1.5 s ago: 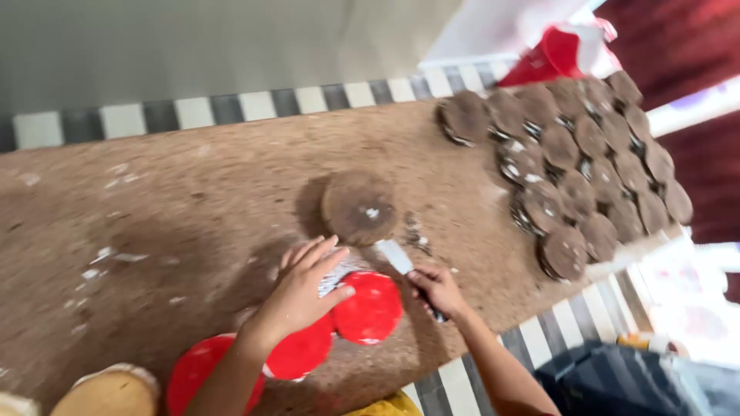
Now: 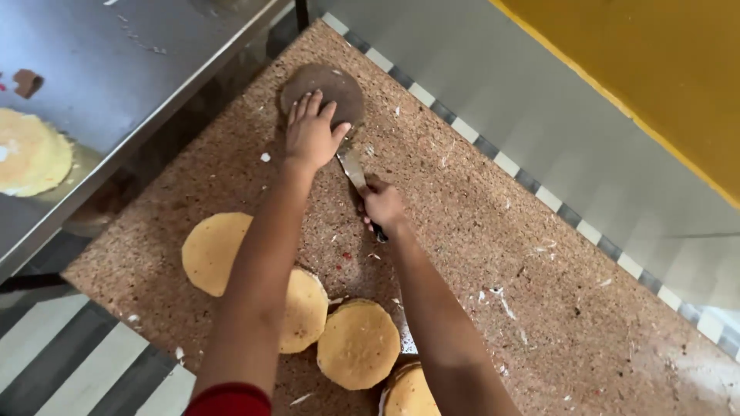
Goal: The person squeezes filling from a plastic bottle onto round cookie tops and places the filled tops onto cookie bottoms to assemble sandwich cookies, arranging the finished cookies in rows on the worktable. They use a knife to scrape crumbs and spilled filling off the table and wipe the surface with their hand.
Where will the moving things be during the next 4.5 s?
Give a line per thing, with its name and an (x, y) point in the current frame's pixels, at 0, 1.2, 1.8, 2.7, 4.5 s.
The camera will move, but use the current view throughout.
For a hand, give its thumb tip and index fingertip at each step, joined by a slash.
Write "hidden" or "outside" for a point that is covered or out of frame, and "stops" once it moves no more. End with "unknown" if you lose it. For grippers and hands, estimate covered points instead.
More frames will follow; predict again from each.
long palette knife with black handle: (358, 185) outside outside (246, 44) outside
round chocolate sandwich cake: (321, 98) outside hidden hidden outside
round chocolate sandwich cake: hidden hidden (277, 187) outside outside
left hand: (346, 127)/(332, 102) outside outside (160, 140)/(137, 87) (447, 402)/(452, 384)
right hand: (363, 189)/(355, 189) outside outside (252, 59)/(251, 68) outside

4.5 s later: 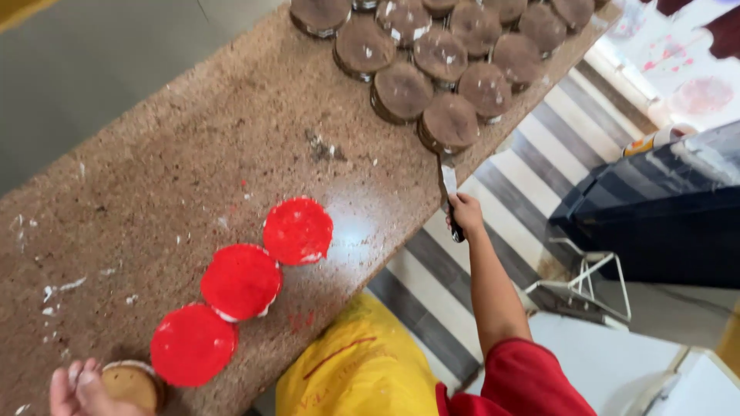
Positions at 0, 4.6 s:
long palette knife with black handle: (451, 188) (213, 160)
right hand: (454, 199)/(450, 208) (264, 160)/(257, 155)

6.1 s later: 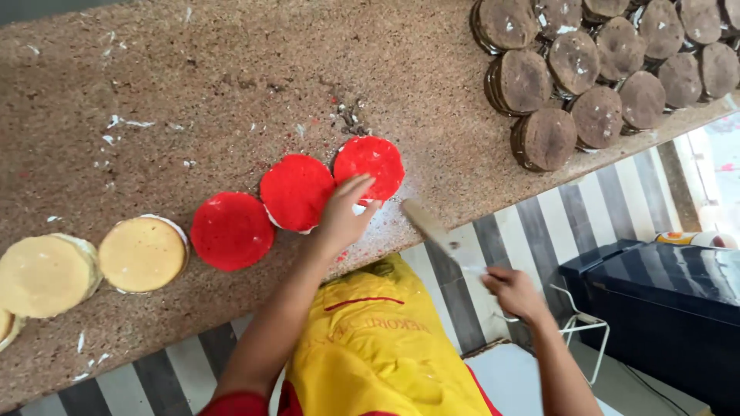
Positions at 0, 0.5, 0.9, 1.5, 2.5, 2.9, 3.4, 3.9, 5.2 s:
long palette knife with black handle: (451, 245) (432, 205) (450, 87) (426, 208) (471, 142) (425, 205) (318, 246) (480, 183) (271, 178)
round red sandwich cake: (369, 169) (387, 146) (423, 7) outside stops
round red sandwich cake: (297, 192) (297, 192) (297, 192) (297, 192) (444, 40) (458, 41) stops
round red sandwich cake: (232, 231) (232, 231) (232, 231) (232, 231) (232, 231) (232, 231) (236, 237) (472, 111) (471, 107)
left hand: (378, 204)/(371, 178) (425, 178)/(407, 140) (410, 25)/(406, 37) (355, 115)/(339, 97) (436, 55)/(432, 52) (371, 129)/(361, 119) (283, 240)/(245, 225) (467, 135)/(437, 117) (112, 397)/(118, 375)
right hand: (485, 279)/(487, 273) (443, 213)/(435, 210) (457, 104)/(453, 111) (471, 221)/(466, 217) (483, 174)/(474, 175) (474, 222)/(465, 217) (333, 247)/(326, 242) (482, 201)/(476, 196) (323, 213)/(323, 197)

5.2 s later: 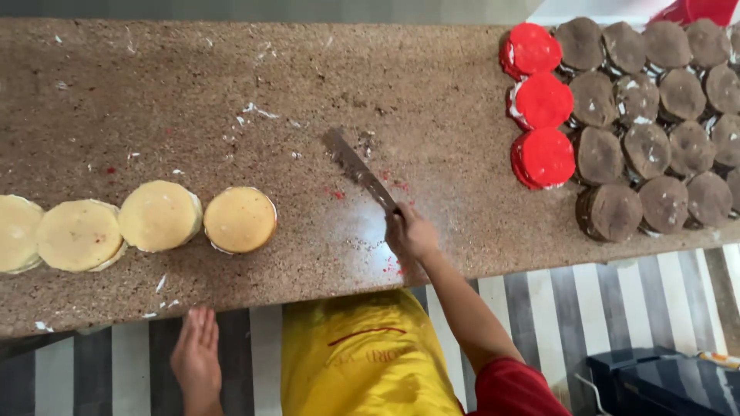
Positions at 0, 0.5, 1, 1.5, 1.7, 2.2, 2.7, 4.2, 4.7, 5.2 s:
long palette knife with black handle: (363, 176) (364, 136) (367, 232) (342, 269) (449, 288) (512, 304) (316, 257) (458, 226) (189, 257) (296, 256)
round golden sandwich cake: (240, 220) (240, 220) (242, 216) (290, 228) (434, 227) (559, 220) stops
round yellow sandwich cake: (80, 235) (80, 235) (80, 235) (80, 235) (80, 235) (80, 235) (80, 235) (80, 235) (90, 249) (233, 213)
left hand: (188, 323)/(192, 308) (221, 301)/(218, 291) (263, 231)/(239, 218) (312, 252)/(302, 223) (434, 251)/(438, 223) (542, 221)/(547, 215) (237, 214)/(210, 196) (432, 90)/(429, 74) (114, 251)/(79, 246) (252, 232)/(232, 209)
right hand: (399, 216)/(401, 203) (398, 175)/(399, 165) (413, 245)/(406, 237) (360, 282)/(352, 274) (455, 311)/(450, 301) (515, 348)/(514, 339) (356, 269)/(344, 252) (486, 270)/(483, 264) (217, 259)/(213, 254) (315, 272)/(310, 261)

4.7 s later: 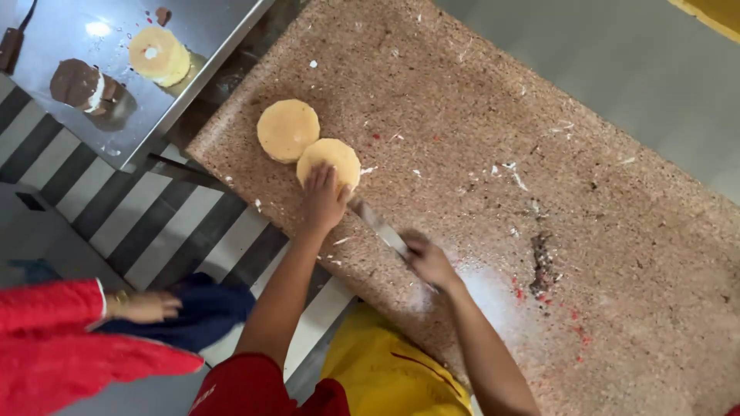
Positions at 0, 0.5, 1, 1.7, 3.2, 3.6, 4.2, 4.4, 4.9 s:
long palette knife with black handle: (386, 233) (456, 302) (662, 411) (401, 247) outside (399, 330) (215, 126) (222, 121) (207, 132)
round yellow sandwich cake: (328, 168) (442, 230) (738, 341) outside stops
round yellow sandwich cake: (288, 129) (288, 129) (287, 129) (286, 129) (697, 403) stops
small yellow cake with cream spot: (157, 54) (157, 54) (157, 54) (157, 54) (157, 54) (157, 54) (157, 54) (155, 60) (170, 75)
left hand: (347, 187)/(333, 166) (457, 267)/(458, 237) (704, 339)/(683, 319) (335, 159)/(318, 135) (634, 373)/(640, 360) (307, 163)/(308, 156) (141, 60)/(136, 49) (130, 58)/(125, 42) (142, 65)/(148, 58)
right hand: (404, 254)/(401, 245) (461, 331)/(462, 316) outside (432, 281)/(435, 266) outside unknown

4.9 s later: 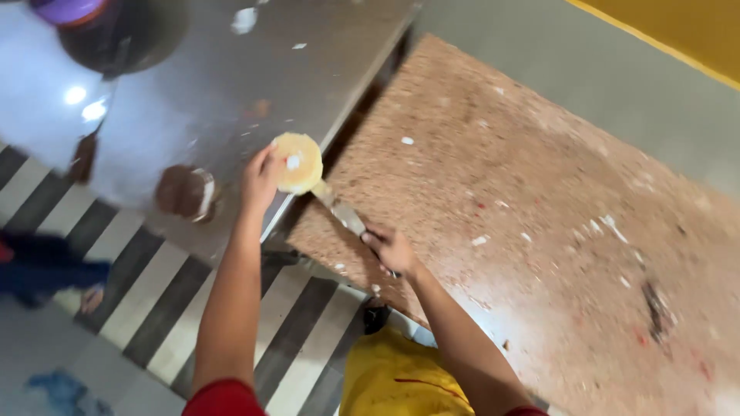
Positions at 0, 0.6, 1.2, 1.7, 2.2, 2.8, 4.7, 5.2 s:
long palette knife with black handle: (347, 216) outside outside (425, 296) (238, 235) outside (481, 356) (138, 240)
small yellow cake with cream spot: (295, 162) (674, 383) outside outside outside outside hidden hidden
small chocolate cake piece with cream: (185, 192) (185, 192) (185, 192) (185, 192) (186, 191) (579, 373) hidden hidden
left hand: (275, 157)/(274, 148) (602, 323)/(603, 309) (446, 320)/(434, 311) (250, 278)/(246, 269) (181, 188)/(170, 168) (583, 375)/(588, 352) outside (174, 401)/(178, 391)
right hand: (366, 238)/(363, 227) outside outside (470, 329)/(464, 317) (265, 253)/(264, 247) outside (496, 407)/(493, 379) (187, 278)/(181, 256)

